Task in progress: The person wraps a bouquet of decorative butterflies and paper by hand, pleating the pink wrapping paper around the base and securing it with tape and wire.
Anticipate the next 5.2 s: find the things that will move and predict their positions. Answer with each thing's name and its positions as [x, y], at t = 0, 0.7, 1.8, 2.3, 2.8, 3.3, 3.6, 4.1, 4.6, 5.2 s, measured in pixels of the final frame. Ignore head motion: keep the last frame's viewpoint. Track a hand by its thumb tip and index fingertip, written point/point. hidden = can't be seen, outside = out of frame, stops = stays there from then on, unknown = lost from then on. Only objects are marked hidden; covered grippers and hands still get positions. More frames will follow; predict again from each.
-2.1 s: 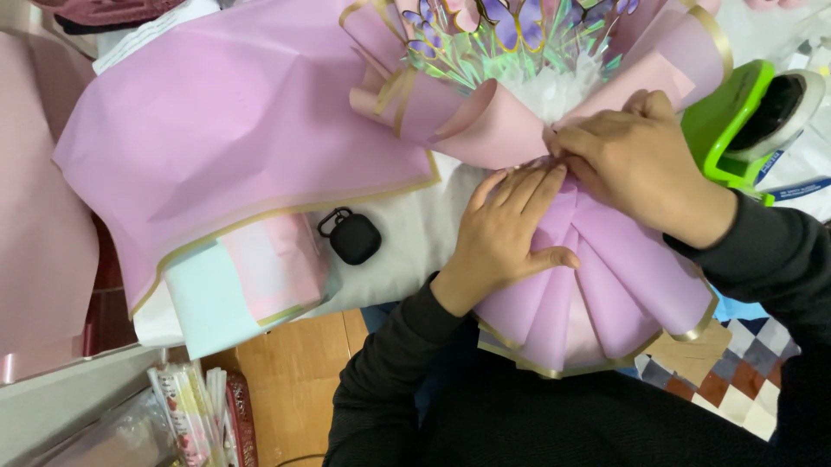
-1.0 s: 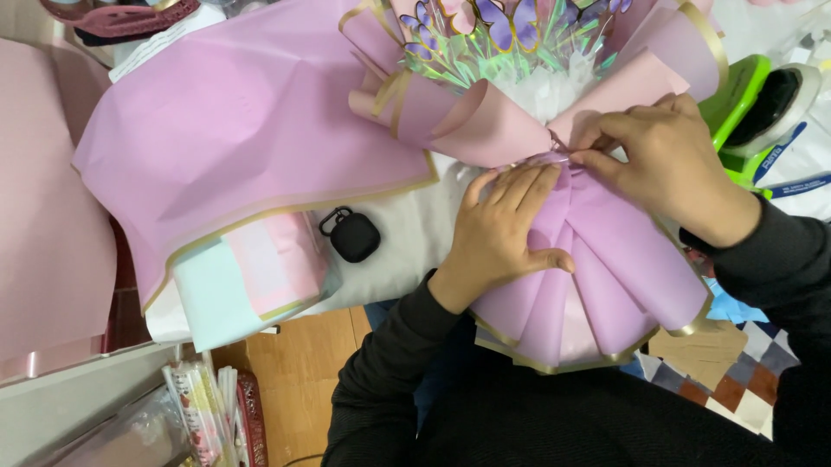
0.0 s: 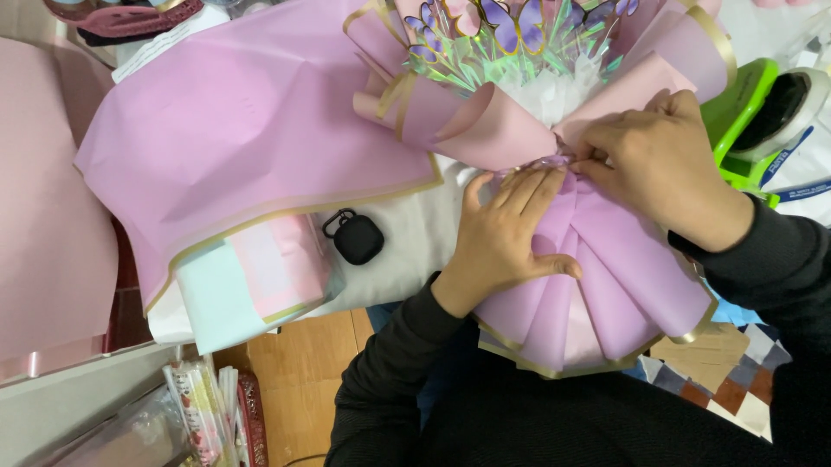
butterfly bouquet in pink wrapping paper: [560, 166] [555, 165] [558, 164] [556, 162] [554, 163] [550, 166] [548, 166] [551, 158] [548, 168] [535, 173]
left hand: [588, 274]/[561, 171] [586, 274]/[558, 173] [572, 274]/[561, 172] [572, 265]/[558, 169] [578, 255]/[554, 164] [565, 245]/[552, 167] [523, 231]/[515, 172] [544, 224]/[532, 160] [571, 240]/[535, 168] [578, 276]/[530, 196]
right hand: [585, 154]/[608, 163] [575, 150]/[599, 159] [585, 150]/[601, 148] [580, 146]/[592, 149] [570, 153]/[555, 154] [563, 155]/[558, 161] [567, 155]/[550, 151] [568, 153]/[555, 147] [560, 147]/[590, 141] [579, 140]/[600, 147]

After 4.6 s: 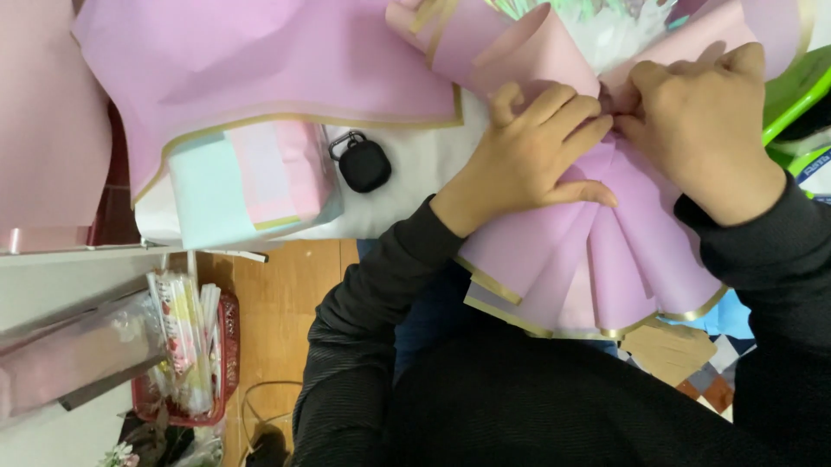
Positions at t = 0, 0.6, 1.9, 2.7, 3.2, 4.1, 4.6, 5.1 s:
butterfly bouquet in pink wrapping paper: [608, 123] [592, 127] [581, 111] [580, 108] [583, 87] [593, 72] [586, 95] [583, 100]
left hand: [621, 201]/[598, 118] [618, 240]/[583, 150] [564, 214]/[560, 117] [520, 167]/[524, 110] [483, 109]/[496, 102] [522, 49]/[536, 47] [461, 143]/[461, 112] [481, 271]/[463, 210]
right hand: [617, 109]/[652, 107] [640, 104]/[664, 115] [636, 134]/[596, 115] [661, 136]/[626, 111] [740, 113]/[738, 84] [737, 193]/[721, 195] [769, 199]/[735, 209] [666, 252]/[667, 232]

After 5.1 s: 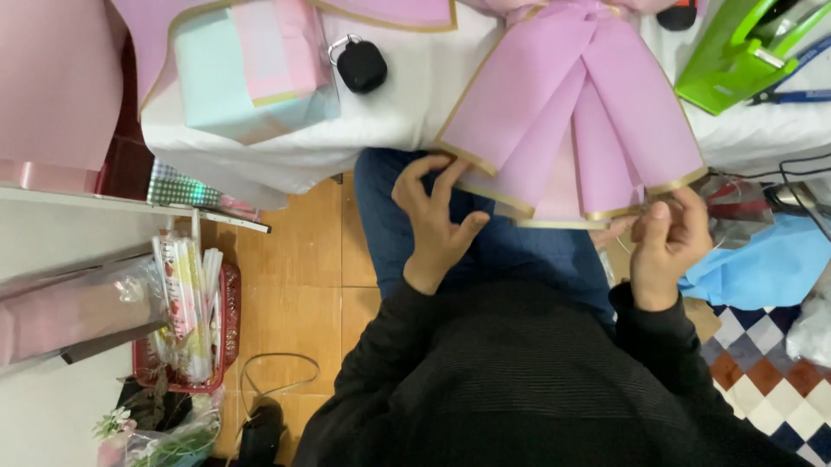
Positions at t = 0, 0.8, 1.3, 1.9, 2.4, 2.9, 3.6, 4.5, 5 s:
butterfly bouquet in pink wrapping paper: [580, 39] [559, 48] [567, 57] [568, 67] [571, 67] [562, 73] [560, 80] [563, 40] [569, 34]
left hand: [482, 214]/[465, 161] [406, 161]/[406, 151] [498, 197]/[467, 163] [513, 204]/[481, 175] [536, 214]/[427, 176] [489, 226]/[434, 182] [537, 237]/[509, 204] [510, 101]/[517, 50] [604, 76]/[550, 44]
right hand: [664, 203]/[666, 186] [793, 178]/[751, 179] [633, 214]/[642, 191] [606, 216]/[626, 210] [591, 239]/[606, 230] [650, 227]/[654, 212] [610, 224]/[616, 204] unknown

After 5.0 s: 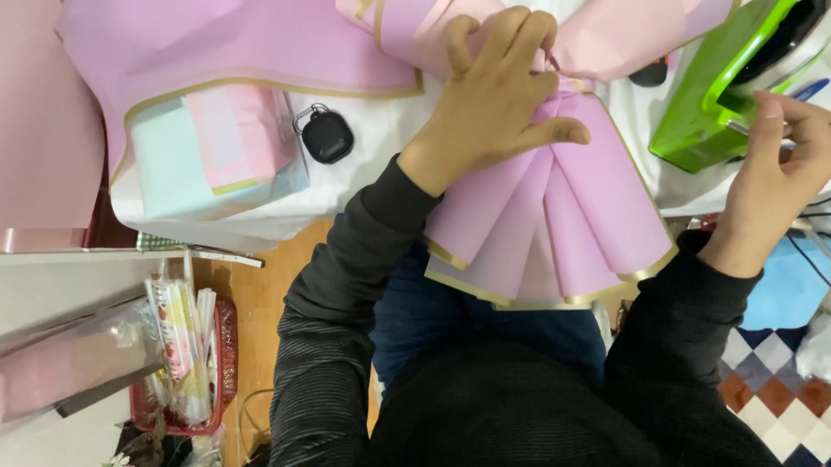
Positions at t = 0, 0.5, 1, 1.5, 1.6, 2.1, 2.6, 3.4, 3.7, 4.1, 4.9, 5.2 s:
butterfly bouquet in pink wrapping paper: [552, 93] [556, 82] [601, 36] stops
strip of clear tape: hidden hidden hidden [765, 162] [750, 206] [740, 231] [727, 252] [717, 190] [717, 186] [709, 195] [720, 180] [725, 180]
left hand: [589, 137]/[535, 98] [609, 129]/[541, 82] [721, 53]/[715, 97] [695, 116]/[694, 129] [707, 120]/[697, 125] [742, 228]/[723, 256] [729, 244]/[714, 244] [716, 250]/[703, 261] [708, 251]/[697, 268] [702, 246]/[703, 258] [717, 248]/[702, 238] [723, 245]/[705, 228]
right hand: [770, 103]/[756, 102] [763, 110]/[756, 124] [796, 92]/[772, 139] [795, 174]/[771, 210] [768, 236]/[749, 268] [732, 272]/[720, 276] [730, 267]/[704, 260] [752, 127]/[719, 116] [781, 118]/[723, 130] [742, 116]/[731, 136] [747, 101]/[738, 119] [760, 95]/[742, 105]

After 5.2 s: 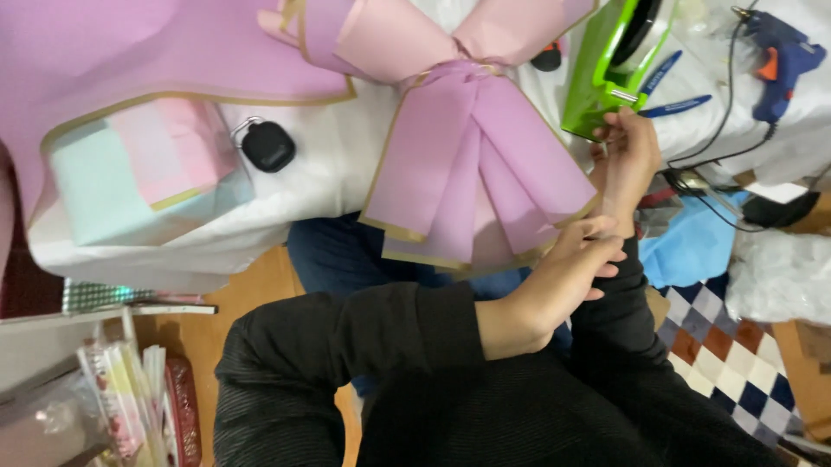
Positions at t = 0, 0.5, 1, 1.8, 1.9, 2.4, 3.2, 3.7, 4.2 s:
butterfly bouquet in pink wrapping paper: [461, 78] [461, 78] [461, 78] [461, 78] [461, 78] [461, 78] [461, 78] [460, 100] [465, 113]
strip of clear tape: [612, 182] [618, 180] [603, 180] [613, 206] [650, 206] [553, 111] [491, 131] [480, 141] [478, 148]
left hand: [615, 239]/[604, 225] [631, 245]/[624, 228] [625, 245]/[599, 227] [616, 274]/[610, 268] [610, 283]/[611, 273] [473, 147]/[481, 146] [413, 143]/[413, 142] [404, 150]/[403, 144] [407, 160]/[406, 149]
right hand: [625, 108]/[614, 117] [631, 115]/[630, 126] [615, 108]/[607, 114] [649, 125]/[632, 129] [702, 121]/[685, 120] [651, 72]/[648, 53] [569, 131]/[583, 124] [551, 145]/[568, 141] [541, 141]/[560, 143]

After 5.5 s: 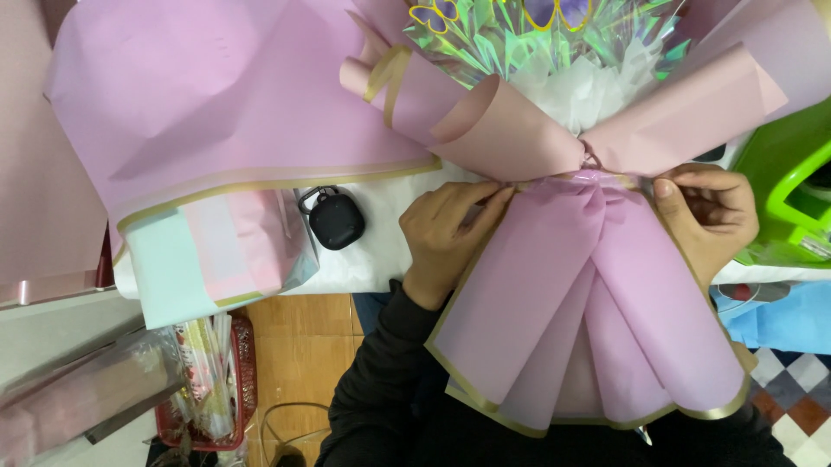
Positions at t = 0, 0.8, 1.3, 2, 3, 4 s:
butterfly bouquet in pink wrapping paper: [588, 179] [580, 180] [582, 176] [587, 175] [599, 161] [610, 167]
strip of clear tape: [584, 183] [580, 182] [580, 178] [579, 179] [586, 170] [589, 160]
left hand: [507, 185]/[496, 190] [508, 179]/[494, 192] [508, 187]/[497, 188] [504, 178]/[495, 189] [514, 175]/[502, 175] [512, 172]/[511, 171]
right hand: [661, 176]/[681, 183] [648, 173]/[681, 187] [644, 172]/[674, 189] [644, 174]/[667, 186] [663, 165]/[661, 169] [657, 159]/[655, 170]

